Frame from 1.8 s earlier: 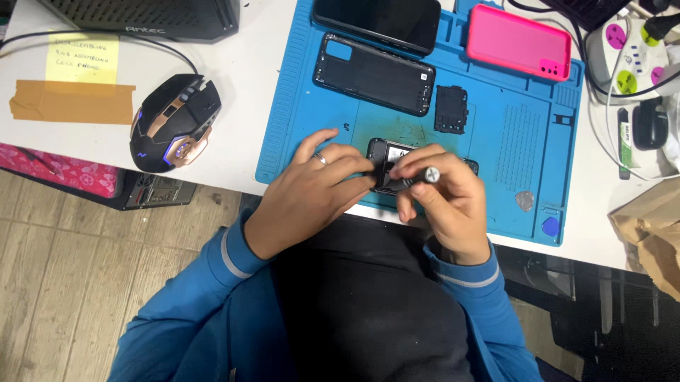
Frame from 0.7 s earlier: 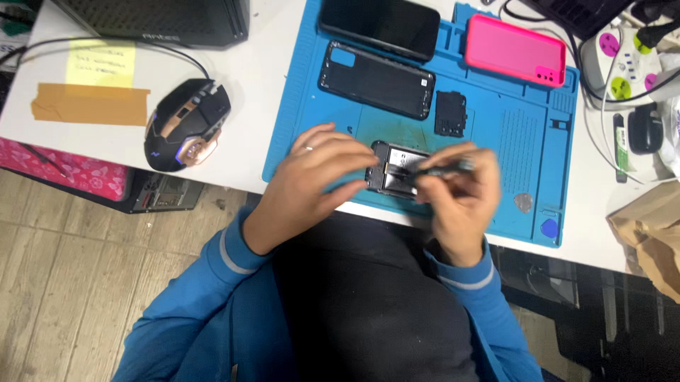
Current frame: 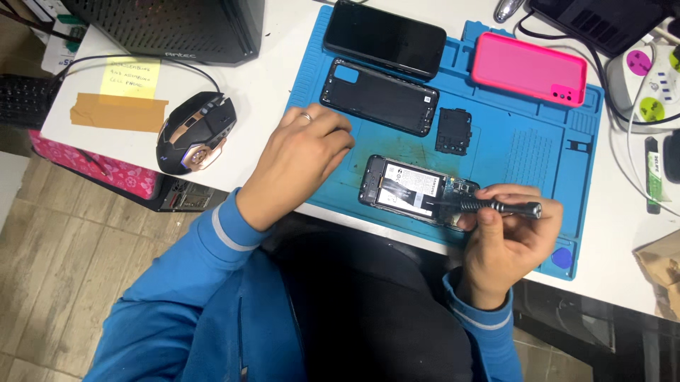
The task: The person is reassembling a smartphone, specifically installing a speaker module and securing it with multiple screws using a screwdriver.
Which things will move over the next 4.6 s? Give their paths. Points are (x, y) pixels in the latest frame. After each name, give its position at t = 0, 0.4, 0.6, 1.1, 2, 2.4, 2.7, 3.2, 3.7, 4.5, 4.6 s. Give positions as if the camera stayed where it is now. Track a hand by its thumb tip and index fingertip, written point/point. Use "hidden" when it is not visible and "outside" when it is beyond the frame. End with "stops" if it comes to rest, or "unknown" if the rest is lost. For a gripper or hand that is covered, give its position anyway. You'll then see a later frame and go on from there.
precision screwdriver: (483, 206) (489, 208) (490, 208) (486, 207) (498, 202) (502, 200) (504, 198) (520, 206) (503, 198) (494, 205) (494, 204)
left hand: (349, 145)/(346, 148) (351, 140)/(353, 139) (357, 135)/(357, 131) (346, 133)/(351, 133) (341, 152)/(343, 157) (361, 179)/(368, 176) (360, 174)/(369, 176) (361, 173)/(365, 177) (360, 173)/(365, 169) (356, 168)/(358, 167) (354, 167)/(358, 166)
right hand: (488, 206)/(512, 202) (494, 205)/(508, 205) (494, 205)/(508, 205) (491, 204)/(504, 202) (502, 201)/(520, 200) (512, 197)/(524, 197) (515, 197)/(525, 198) (533, 209)/(546, 207) (494, 202)/(505, 199) (484, 209)/(499, 206) (483, 209)/(498, 207)

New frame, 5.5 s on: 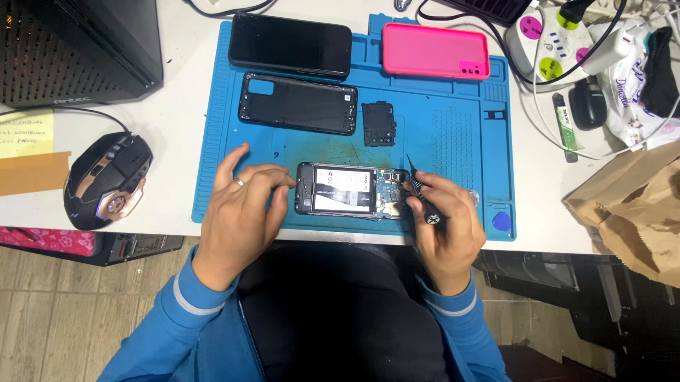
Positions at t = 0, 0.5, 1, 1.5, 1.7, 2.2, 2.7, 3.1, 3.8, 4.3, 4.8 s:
precision screwdriver: (421, 193) (421, 193) (421, 191) (423, 191) (422, 191) (442, 184) (455, 176) (447, 177) (445, 179) (462, 182) (471, 178)
left hand: (284, 184)/(289, 184) (284, 184)/(289, 185) (284, 185)/(288, 185) (286, 185)/(290, 183) (285, 185)/(291, 183) (301, 176)/(307, 172) (318, 162)/(322, 162) (314, 160)/(316, 159) (316, 155)/(318, 149) (314, 159)/(314, 160) (365, 168)/(366, 167)
right hand: (411, 196)/(422, 190) (411, 197)/(421, 191) (412, 195)/(423, 189) (416, 196)/(425, 190) (416, 197)/(426, 191) (439, 188)/(445, 181) (456, 175)/(481, 156) (452, 182)/(478, 157) (448, 185)/(472, 163) (464, 184)/(500, 165) (475, 177)/(517, 169)

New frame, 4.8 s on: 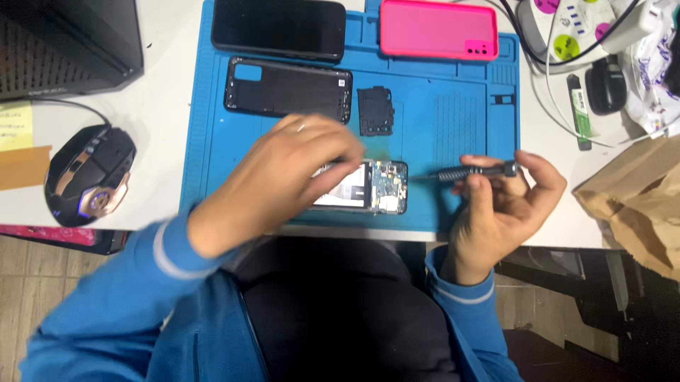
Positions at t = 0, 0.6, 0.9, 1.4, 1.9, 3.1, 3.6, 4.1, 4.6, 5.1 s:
precision screwdriver: (470, 172) (469, 174) (470, 173) (468, 169) (469, 155) (463, 145) (460, 142) (457, 150) stops
small black plastic speaker module cover: (375, 111) (375, 111) (375, 111) (375, 111) (375, 111) (397, 187) (393, 187) (389, 186) stops
left hand: (353, 162)/(354, 161) (372, 145)/(376, 149) (320, 118)/(323, 121) (264, 137)/(264, 137) (268, 129)/(270, 129) (400, 203)/(394, 202) (382, 213)/(383, 206) (378, 215)/(381, 207) (379, 215)/(379, 204) (364, 218)/(382, 203)
right hand: (474, 171)/(520, 162) (480, 171)/(522, 164) (484, 172)/(523, 162) (480, 160)/(516, 157) (482, 155)/(501, 164) (465, 154)/(471, 166) (456, 154)/(459, 165) (393, 200)/(394, 179) (388, 209)/(392, 183) (391, 209)/(391, 184)

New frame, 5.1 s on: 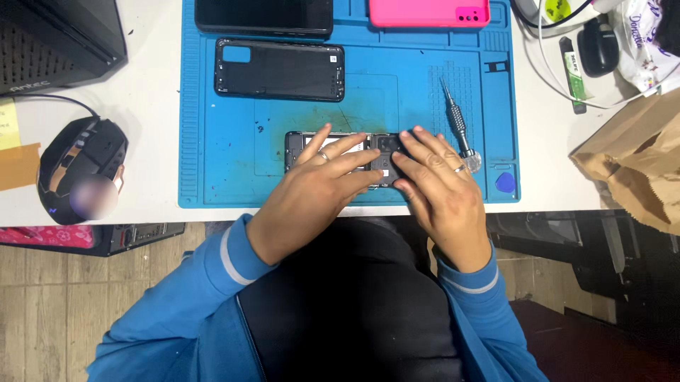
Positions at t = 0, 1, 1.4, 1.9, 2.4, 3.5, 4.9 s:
precision screwdriver: (457, 117) (457, 117) (457, 117) (455, 101) (453, 103) (460, 106) (461, 107)
left hand: (367, 193)/(384, 177) (371, 183)/(369, 180) (364, 188)/(368, 181) (354, 183)/(354, 185) (240, 114)/(245, 110) (357, 134)/(359, 130) (370, 128)/(369, 129)
right hand: (393, 181)/(392, 156) (386, 180)/(392, 146) (389, 165)/(391, 143) (468, 110)/(469, 99) (469, 104)/(465, 100) (473, 107)/(472, 100) (475, 106)/(472, 101)

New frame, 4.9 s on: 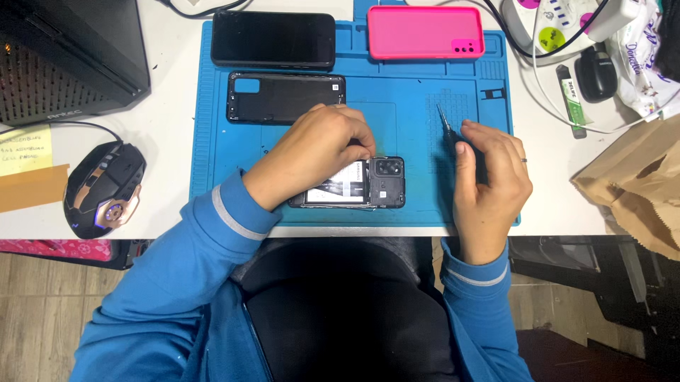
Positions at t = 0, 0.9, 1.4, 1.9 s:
precision screwdriver: (452, 136) (453, 128) (423, 103) (399, 121)
left hand: (367, 154)/(366, 156) (345, 212)/(350, 167) (346, 212)/(346, 173) (346, 213)/(345, 175)
right hand: (464, 136)/(461, 131) (451, 126)/(467, 121) (418, 105)/(423, 91) (390, 122)/(390, 120)

